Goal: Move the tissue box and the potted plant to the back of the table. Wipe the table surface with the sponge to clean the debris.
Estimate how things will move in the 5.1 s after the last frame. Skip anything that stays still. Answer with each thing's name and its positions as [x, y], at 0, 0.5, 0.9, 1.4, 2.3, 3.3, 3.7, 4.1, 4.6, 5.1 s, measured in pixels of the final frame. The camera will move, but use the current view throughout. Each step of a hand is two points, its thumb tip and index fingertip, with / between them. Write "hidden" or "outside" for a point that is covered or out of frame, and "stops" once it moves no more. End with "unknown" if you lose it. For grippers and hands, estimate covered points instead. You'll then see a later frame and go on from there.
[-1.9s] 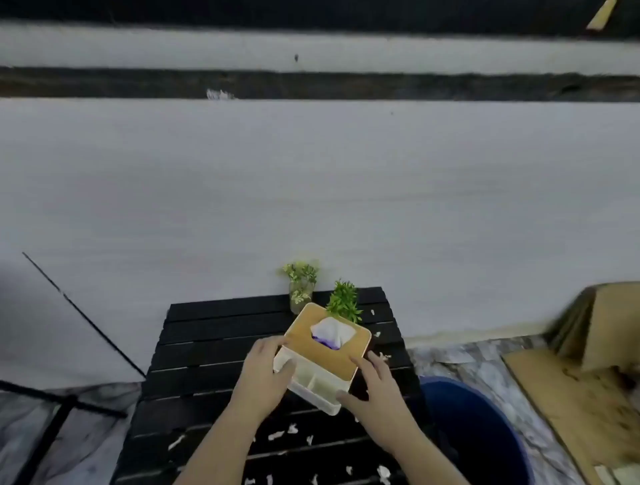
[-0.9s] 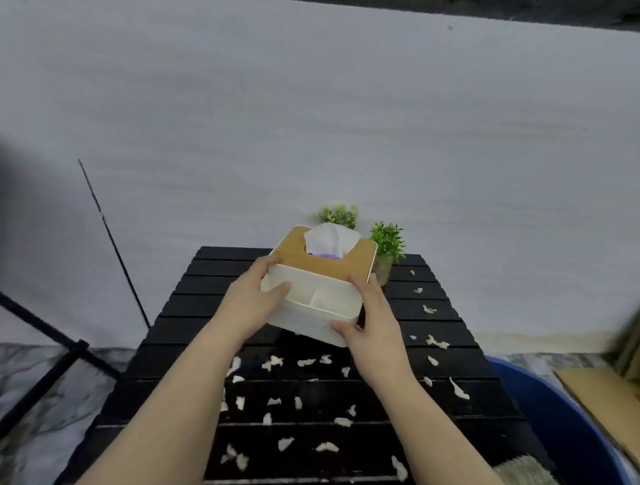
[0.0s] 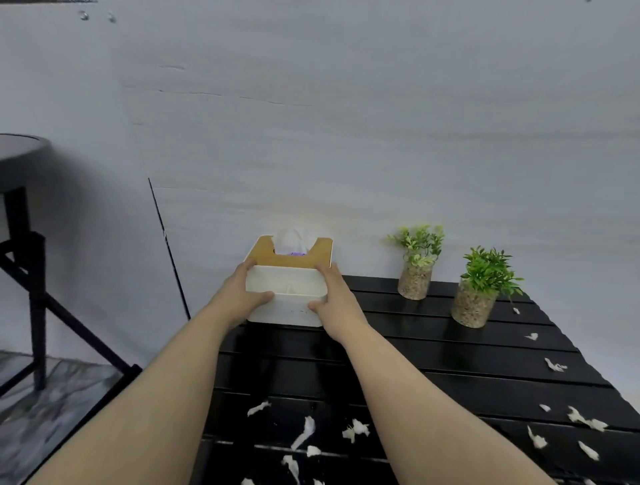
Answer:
pale green potted plant: [417, 263] [417, 263] [421, 262] [377, 262] [357, 272] stops
dark green potted plant: [480, 287] [480, 287] [479, 286] [448, 277] [395, 274] stops
white paper scraps: [370, 432] [370, 432] [370, 432] [370, 432] [370, 432] [370, 432] [370, 432] [455, 453] [458, 446] [472, 448]
left hand: [273, 290]/[256, 256] [403, 284]/[391, 273] [443, 266]/[404, 258] [397, 263]/[367, 258] [386, 329]/[384, 320] outside outside outside outside outside/[174, 454]
right hand: [311, 302]/[314, 260] [461, 302]/[468, 300] [465, 283]/[486, 271] [436, 282]/[450, 268] [538, 350]/[531, 323] outside outside outside outside outside

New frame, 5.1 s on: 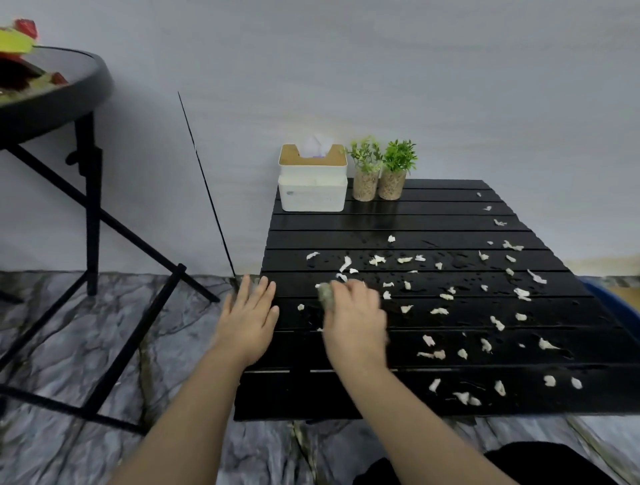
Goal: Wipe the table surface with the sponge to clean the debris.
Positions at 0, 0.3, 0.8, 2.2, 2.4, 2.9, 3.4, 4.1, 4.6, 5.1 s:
gray-green sponge: [334, 300] [356, 301] [334, 304] [384, 264] [307, 242] [405, 243] [351, 312] [400, 288] [444, 342] [430, 342]
white paper scraps: [440, 295] [448, 297] [445, 300] [470, 294] [454, 301] [479, 299] [461, 300] [463, 297] [458, 289] [459, 294]
left hand: [275, 302]/[271, 275] [273, 304]/[271, 279] [273, 304]/[271, 279] [282, 266]/[279, 246] [282, 266]/[278, 246] [299, 265]/[296, 242] [303, 312]/[299, 286] [305, 322]/[299, 294] [360, 327]/[347, 298] [367, 332]/[354, 302]
right hand: [326, 310]/[333, 294] [349, 321]/[351, 303] [330, 327]/[333, 302] [382, 264]/[380, 247] [303, 247]/[304, 227] [408, 240]/[405, 226] [341, 314]/[340, 295] [389, 305]/[382, 288] [447, 375]/[427, 353] [418, 376]/[404, 350]

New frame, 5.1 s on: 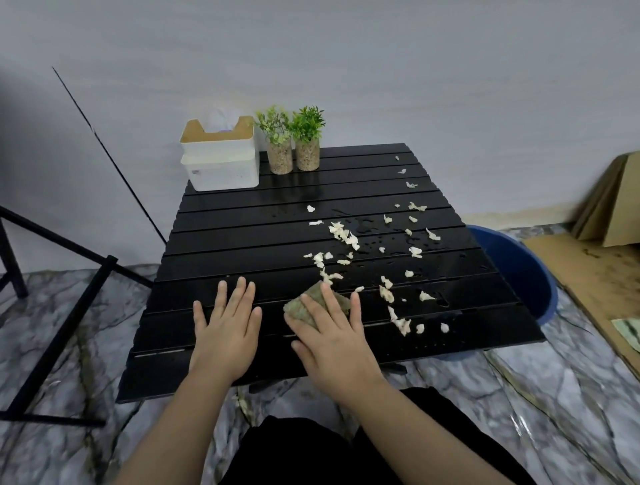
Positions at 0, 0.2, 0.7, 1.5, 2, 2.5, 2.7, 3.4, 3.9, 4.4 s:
gray-green sponge: [313, 307] [320, 293] [290, 324] [323, 266] [349, 234] [326, 237] [352, 219] [339, 211] [340, 205] [329, 194]
white paper scraps: [370, 258] [370, 256] [367, 260] [379, 254] [384, 243] [385, 248] [396, 241] [392, 240] [393, 237] [391, 234]
left hand: [255, 305]/[248, 278] [255, 304]/[248, 277] [253, 305]/[247, 278] [254, 256]/[248, 235] [256, 255]/[250, 234] [250, 230]/[247, 214] [258, 234]/[256, 217] [254, 223]/[253, 208] [251, 217]/[248, 201] [248, 217]/[246, 201]
right hand: [298, 340]/[291, 317] [318, 314]/[305, 295] [297, 345]/[282, 330] [321, 288]/[311, 267] [348, 252]/[338, 232] [326, 255]/[316, 240] [352, 235]/[343, 217] [337, 231]/[327, 213] [337, 219]/[332, 206] [315, 201]/[321, 189]

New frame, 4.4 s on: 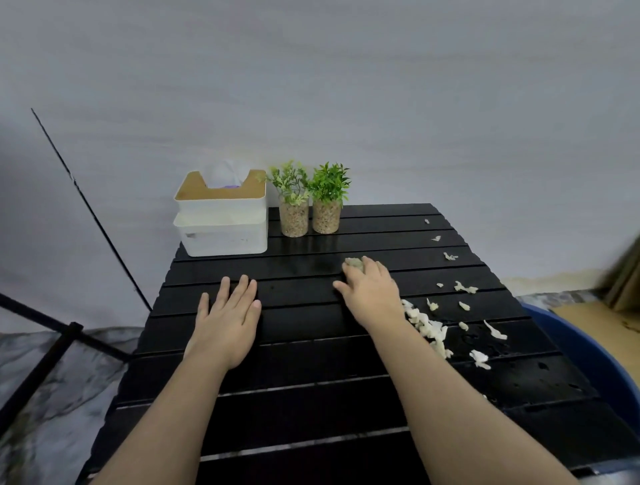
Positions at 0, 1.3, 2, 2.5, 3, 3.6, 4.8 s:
gray-green sponge: [355, 267] [503, 480] [497, 377] [447, 329] outside [507, 343] [499, 255]
white paper scraps: [438, 325] [488, 348] [479, 343] [458, 321] [502, 345] [466, 326] [439, 322]
left hand: [254, 299]/[252, 274] [379, 415]/[360, 365] [397, 427]/[371, 373] [407, 440]/[372, 373] [416, 399]/[394, 357] [412, 351]/[394, 317] [384, 280]/[374, 258]
right hand: [338, 277]/[345, 259] outside [501, 407]/[472, 382] [449, 355]/[430, 341] outside [500, 335]/[474, 318] [494, 236]/[484, 223]

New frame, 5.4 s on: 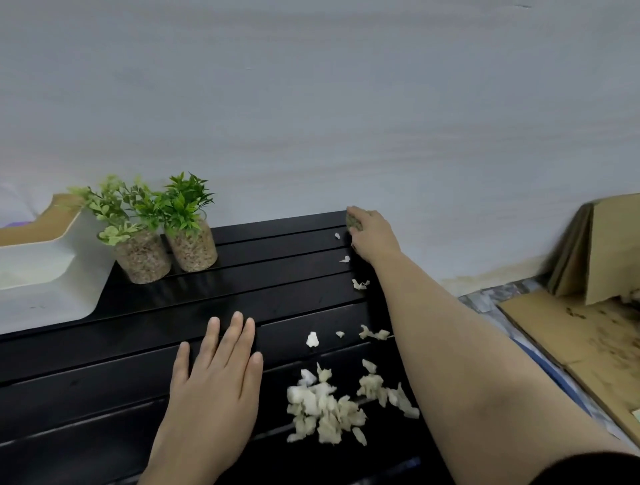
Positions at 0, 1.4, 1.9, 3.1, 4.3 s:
gray-green sponge: [355, 221] [331, 232] [265, 272] [365, 354] [299, 434]
white paper scraps: [340, 400] [350, 398] [348, 397] [344, 402] outside
left hand: [249, 359]/[246, 305] [201, 346]/[193, 306] [201, 348]/[191, 307] [224, 428]/[217, 369] outside/[139, 424]
right hand: [358, 228]/[351, 208] [329, 229]/[322, 209] [270, 289]/[247, 266] [375, 370]/[339, 348] [299, 443]/[259, 403]

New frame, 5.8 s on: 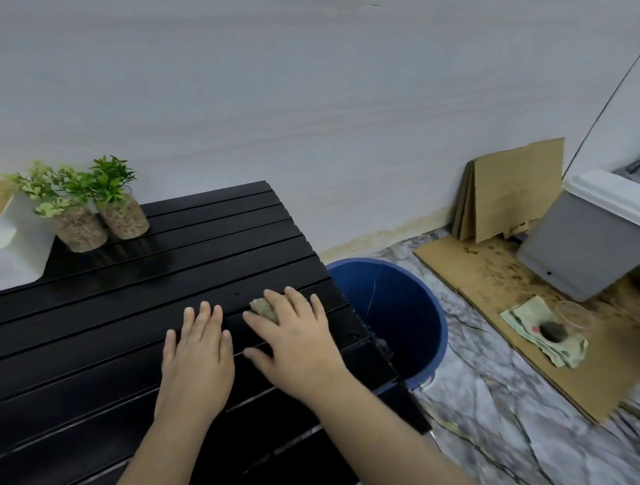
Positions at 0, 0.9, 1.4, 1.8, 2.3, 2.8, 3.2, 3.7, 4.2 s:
gray-green sponge: [266, 311] [349, 268] [310, 270] [321, 305] [332, 269] [287, 274] [358, 295] [352, 347] [295, 381]
left hand: [224, 327]/[215, 298] [223, 327]/[211, 297] [223, 329]/[211, 299] [223, 329]/[211, 299] [223, 329]/[210, 298] [220, 329]/[209, 299] [198, 368]/[195, 331] [206, 455]/[190, 400] outside
right hand: [254, 343]/[251, 314] [347, 275]/[339, 260] [300, 283]/[293, 268] [313, 287]/[290, 271] [319, 279]/[310, 262] [271, 282]/[268, 265] [344, 291]/[334, 269] [335, 362]/[336, 337] [280, 394]/[290, 355]

